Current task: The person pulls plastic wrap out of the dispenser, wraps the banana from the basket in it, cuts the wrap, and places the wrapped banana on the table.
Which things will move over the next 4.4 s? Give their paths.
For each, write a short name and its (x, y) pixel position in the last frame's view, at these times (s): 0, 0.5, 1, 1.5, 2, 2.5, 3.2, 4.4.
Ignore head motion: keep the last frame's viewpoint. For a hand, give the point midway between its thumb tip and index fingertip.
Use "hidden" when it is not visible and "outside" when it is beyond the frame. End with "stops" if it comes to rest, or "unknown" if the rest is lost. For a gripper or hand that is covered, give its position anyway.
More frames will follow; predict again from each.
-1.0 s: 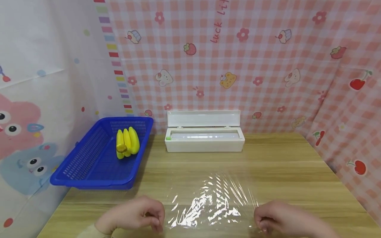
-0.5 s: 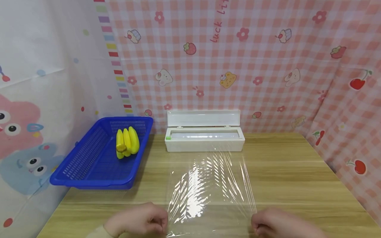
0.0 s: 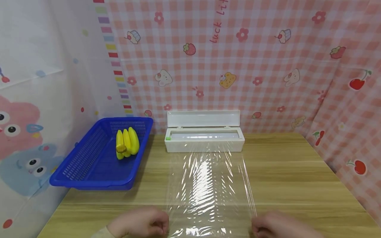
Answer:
left hand: (164, 229) (164, 230) (166, 231) (166, 232) (166, 232) (166, 232) (167, 217) (168, 185)
right hand: (255, 230) (255, 236) (260, 236) (259, 230) (246, 214) stops

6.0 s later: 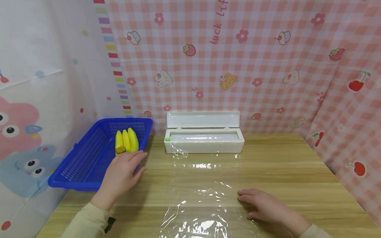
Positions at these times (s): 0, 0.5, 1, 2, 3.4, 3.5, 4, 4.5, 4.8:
left hand: (147, 159) (134, 147) (131, 144) (132, 146) (129, 150) (129, 150) (125, 148) (125, 145) (124, 142)

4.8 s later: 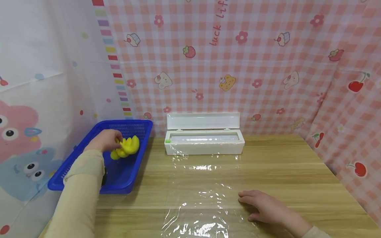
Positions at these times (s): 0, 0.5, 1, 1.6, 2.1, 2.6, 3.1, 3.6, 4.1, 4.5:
yellow banana bunch: (126, 147) (124, 142) (124, 137) (127, 132) (132, 129) (139, 127) (151, 129) (166, 134) (182, 146) (192, 157)
left hand: (124, 144) (122, 141) (119, 139) (119, 137) (122, 135) (127, 134) (136, 136) (148, 140) (161, 149) (170, 157)

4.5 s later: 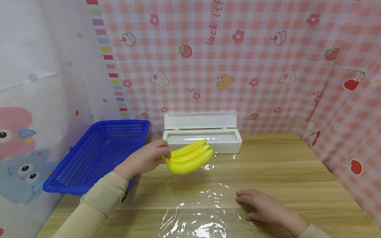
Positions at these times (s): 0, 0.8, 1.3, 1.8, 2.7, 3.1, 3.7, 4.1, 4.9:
yellow banana bunch: (189, 157) (203, 179) (207, 182) stops
left hand: (167, 158) (181, 172) (186, 175) (187, 175) (190, 176) (189, 172) (179, 172) (171, 176) (165, 205)
right hand: (238, 204) (238, 204) (238, 204) (238, 204) (238, 204) (238, 204) (241, 205) (244, 207) (251, 224)

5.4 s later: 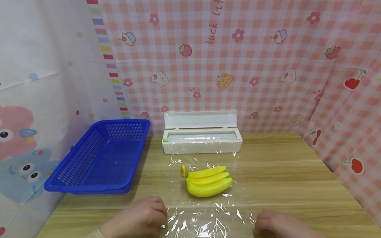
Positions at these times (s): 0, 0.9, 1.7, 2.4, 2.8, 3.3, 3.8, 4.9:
clear plastic wrap sheet: (205, 192) (205, 192) (206, 193) (207, 193) (206, 193) (207, 192) (206, 184) (206, 176)
left hand: (162, 224) (165, 236) (163, 236) (164, 237) (164, 236) (162, 224) (160, 210) (161, 185)
right hand: (255, 233) (253, 236) outside (256, 235) (255, 233) (254, 228) (256, 213) (254, 190)

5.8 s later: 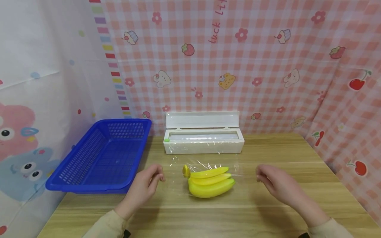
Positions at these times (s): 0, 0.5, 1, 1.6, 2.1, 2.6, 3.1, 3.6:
left hand: (162, 173) (163, 169) (164, 166) (165, 163) stops
right hand: (252, 175) (250, 169) (248, 164) (246, 161) (244, 160) (243, 160) (240, 162) (238, 162)

